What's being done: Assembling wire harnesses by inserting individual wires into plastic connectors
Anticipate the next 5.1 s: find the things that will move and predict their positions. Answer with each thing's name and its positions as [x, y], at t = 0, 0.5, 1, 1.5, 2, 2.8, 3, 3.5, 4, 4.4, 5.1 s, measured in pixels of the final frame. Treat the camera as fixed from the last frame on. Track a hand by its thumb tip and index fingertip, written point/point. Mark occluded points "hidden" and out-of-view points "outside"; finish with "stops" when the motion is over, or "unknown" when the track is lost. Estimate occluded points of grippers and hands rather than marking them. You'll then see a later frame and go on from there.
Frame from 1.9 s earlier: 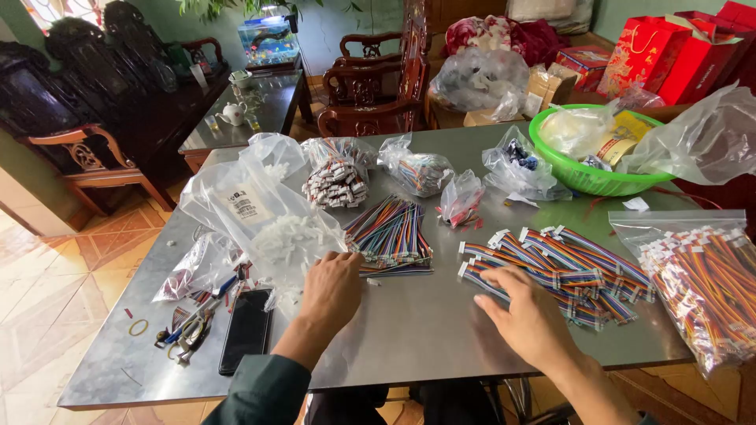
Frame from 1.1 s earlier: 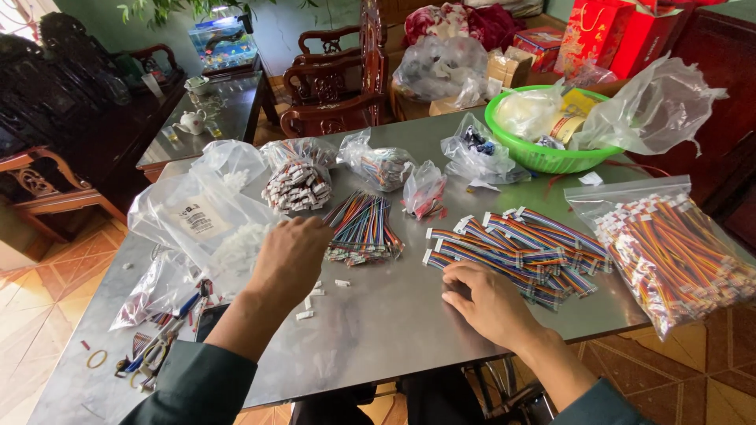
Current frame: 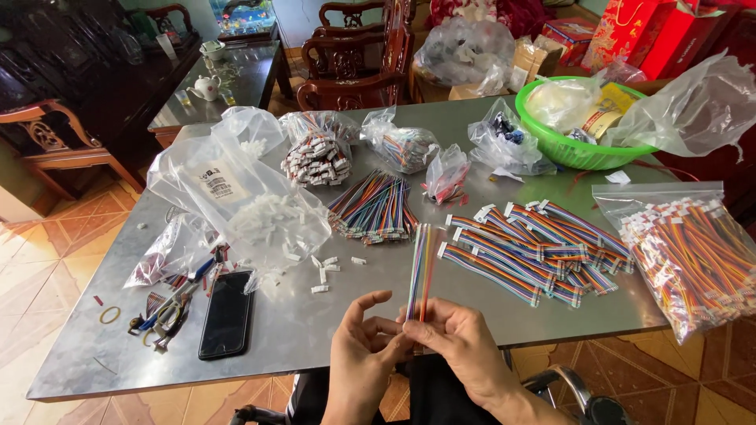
rainbow ribbon cable: [419, 281] [425, 308] [442, 336] [428, 370] [434, 372] [452, 346] [457, 335] [449, 315] [424, 305] [425, 307] [431, 312]
small white plastic connector: [358, 261] [358, 261] [358, 261] [358, 261] [358, 261] [358, 261] [359, 261] [375, 279] [397, 302] [398, 304] [400, 313]
left hand: [413, 330]/[392, 298] [420, 353]/[402, 308] [430, 383]/[419, 340] [419, 317]/[409, 328] [412, 316]/[404, 319] [411, 303]/[408, 308] [360, 267]/[363, 252] [386, 296]/[391, 295] [389, 300]/[398, 289] [392, 302]/[401, 291] [396, 314]/[404, 297]
right hand: [405, 326]/[399, 320] [406, 325]/[410, 327] [431, 295]/[434, 297] [405, 333]/[405, 337] [403, 329]/[407, 340] [413, 303]/[417, 320] [425, 297]/[426, 310] [422, 301]/[429, 317] [415, 310]/[426, 326] [414, 311]/[422, 328] [421, 313]/[442, 331]

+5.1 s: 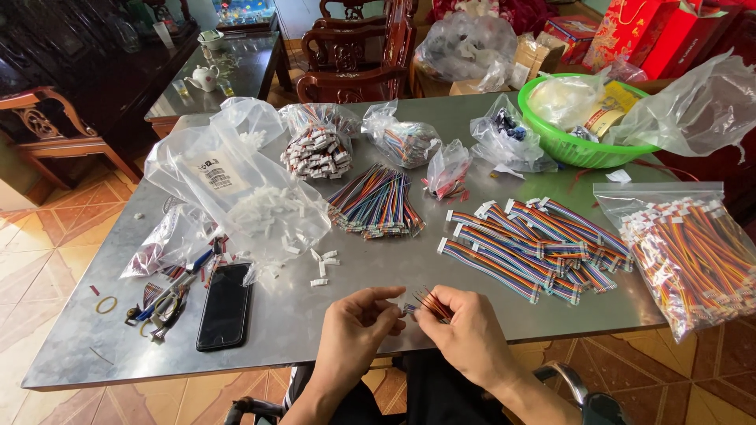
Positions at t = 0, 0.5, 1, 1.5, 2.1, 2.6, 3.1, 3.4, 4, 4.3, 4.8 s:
rainbow ribbon cable: [432, 308] [430, 305] [426, 306] [427, 306] [422, 303] [418, 308] [416, 309] [415, 304] [416, 309] [441, 327] [412, 292]
small white plastic connector: [400, 309] [399, 301] [399, 298] [401, 299] [400, 299] [398, 301] [399, 298] [400, 294] [402, 297] [424, 266] [393, 232]
left hand: [397, 310]/[405, 293] [397, 307]/[403, 292] [395, 304]/[402, 287] [397, 305]/[405, 289] [395, 304]/[403, 290] [391, 303]/[401, 289] [399, 299]/[398, 317] [398, 296]/[398, 316] [396, 297]/[392, 318] [410, 314]/[417, 297] [426, 342]/[418, 355]
right hand: [422, 309]/[443, 328] [416, 306]/[425, 321] [411, 309]/[417, 322] [410, 314]/[419, 325] [409, 309]/[413, 325] [406, 309]/[407, 322] [405, 309]/[410, 327] [406, 306]/[407, 322] [403, 313]/[410, 331] [421, 284]/[421, 288] [413, 328]/[415, 337]

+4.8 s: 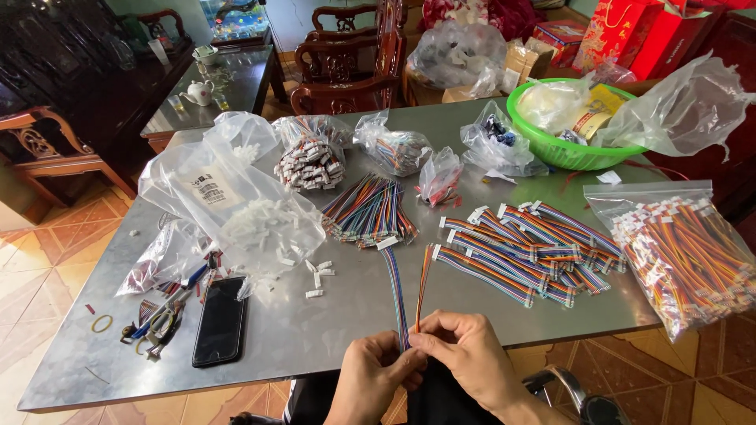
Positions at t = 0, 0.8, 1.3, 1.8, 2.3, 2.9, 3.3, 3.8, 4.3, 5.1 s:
rainbow ribbon cable: [408, 301] [436, 359] [438, 378] [450, 372] [445, 375] [451, 377] [443, 377] [441, 371] [443, 371] [491, 267]
small white plastic connector: [386, 242] [394, 309] [391, 323] [388, 336] [395, 320] [400, 321] [401, 320] [398, 322] [399, 321] hidden
left hand: [424, 351]/[415, 364] [414, 338]/[390, 322] [404, 314]/[404, 325] [389, 325]/[391, 312] [391, 320]/[396, 317] [399, 323]/[400, 321] [400, 328]/[399, 317] [395, 324]/[396, 315] [397, 325]/[397, 316] [394, 234]/[381, 231]
right hand: [409, 337]/[411, 346] [418, 312]/[418, 321] [405, 324]/[408, 340] [417, 312]/[410, 321] [412, 323]/[410, 337] [417, 324]/[422, 341] [418, 324]/[420, 340] [406, 325]/[414, 338] [409, 323]/[415, 338] [470, 275]/[476, 260]

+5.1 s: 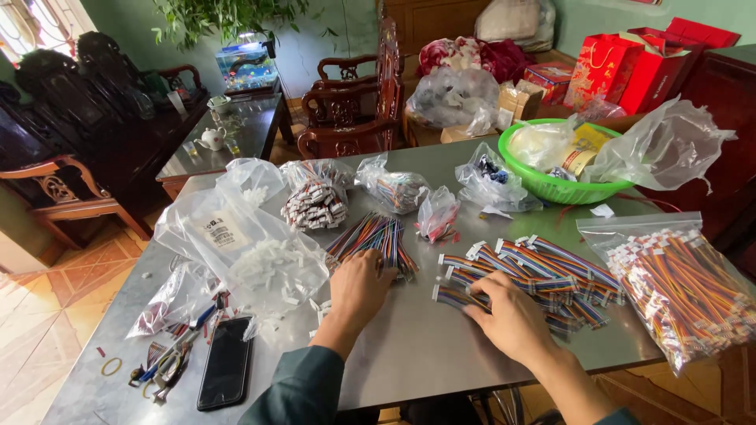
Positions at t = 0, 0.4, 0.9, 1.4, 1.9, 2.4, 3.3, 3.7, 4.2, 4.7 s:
rainbow ribbon cable: [487, 301] [486, 295] [489, 289] [497, 317] stops
rainbow ribbon cable: hidden [368, 240] [395, 251] [393, 314] [410, 321] [425, 343] [426, 401] [429, 408] [436, 411] [440, 382]
small white plastic connector: [317, 332] [317, 332] [317, 332] [317, 332] [317, 332] [317, 332] [317, 332] [317, 332] [317, 332] [340, 336]
rainbow ribbon cable with white connectors: [467, 301] [468, 303] [477, 301] [491, 325] stops
left hand: [392, 271]/[380, 268] [355, 242]/[354, 242] [383, 290]/[379, 268] [402, 370]/[388, 336] [404, 374]/[387, 330] [414, 398]/[396, 338] [408, 359]/[408, 355] [406, 353]/[398, 365] [410, 357]/[400, 369] [360, 349]/[347, 338]
right hand: [467, 310]/[473, 294] [467, 310]/[472, 294] [491, 301]/[493, 285] [398, 362]/[403, 371] [397, 368]/[396, 368] [403, 362]/[415, 372] [400, 359]/[415, 372] [399, 362]/[415, 379] [400, 370]/[416, 383] [405, 348]/[408, 359]

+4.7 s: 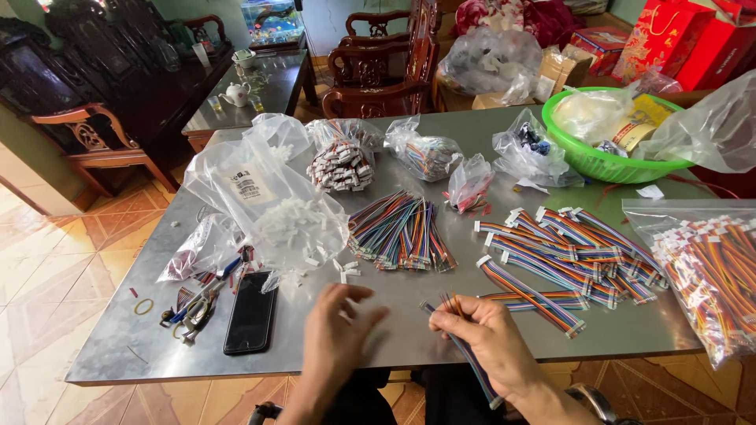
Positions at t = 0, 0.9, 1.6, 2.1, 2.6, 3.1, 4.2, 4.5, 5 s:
rainbow ribbon cable: [468, 353] [450, 315] [452, 319] [449, 321] [450, 319] [445, 320] [439, 320] stops
small white plastic connector: [370, 298] [420, 311] [422, 314] [425, 317] [424, 323] [423, 318] stops
left hand: [387, 312]/[374, 301] [414, 308]/[418, 303] [417, 311]/[422, 304] [419, 316]/[426, 308] [418, 328]/[427, 313] [419, 323]/[425, 312] [418, 322]/[422, 308] [413, 313]/[423, 313] [418, 313]/[418, 331]
right hand: [434, 317]/[437, 327] [437, 321]/[449, 336] [438, 323]/[442, 337] [443, 327]/[473, 335] [439, 326]/[453, 342] [435, 322]/[445, 341] [428, 327]/[431, 337] stops

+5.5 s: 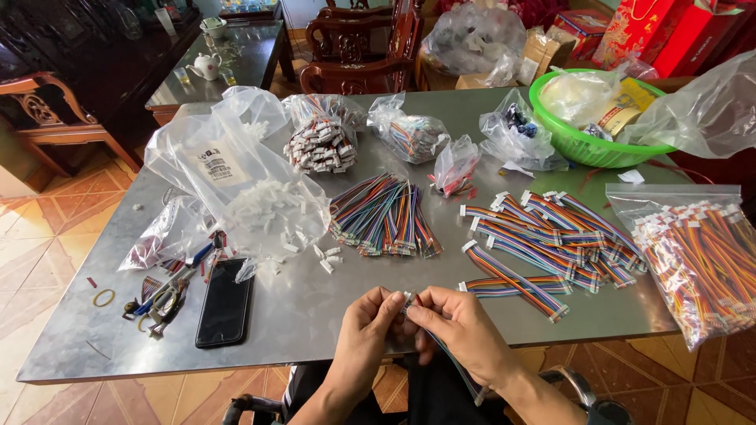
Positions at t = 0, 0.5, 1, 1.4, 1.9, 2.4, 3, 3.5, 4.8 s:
rainbow ribbon cable: [446, 347] [425, 317] [454, 324] [422, 291] [438, 333] [437, 372] [456, 365] [454, 372] [430, 332]
small white plastic connector: [408, 297] [410, 302] [454, 259] [405, 231] [435, 272] [422, 293] [404, 321] [407, 314] [410, 311]
left hand: [401, 294]/[397, 316] [402, 298]/[396, 319] [456, 373]/[446, 376] [435, 348]/[422, 361] [450, 389]/[443, 394] [418, 311]/[414, 323] [404, 320]/[407, 313] [400, 312]/[405, 305] [409, 318]/[406, 305]
right hand: [406, 310]/[408, 324] [406, 317]/[419, 334] [450, 275]/[447, 284] [428, 335]/[430, 341] [444, 293]/[438, 293] [419, 326]/[425, 338] [428, 313]/[425, 320] [425, 319]/[426, 330] [422, 317]/[421, 332]

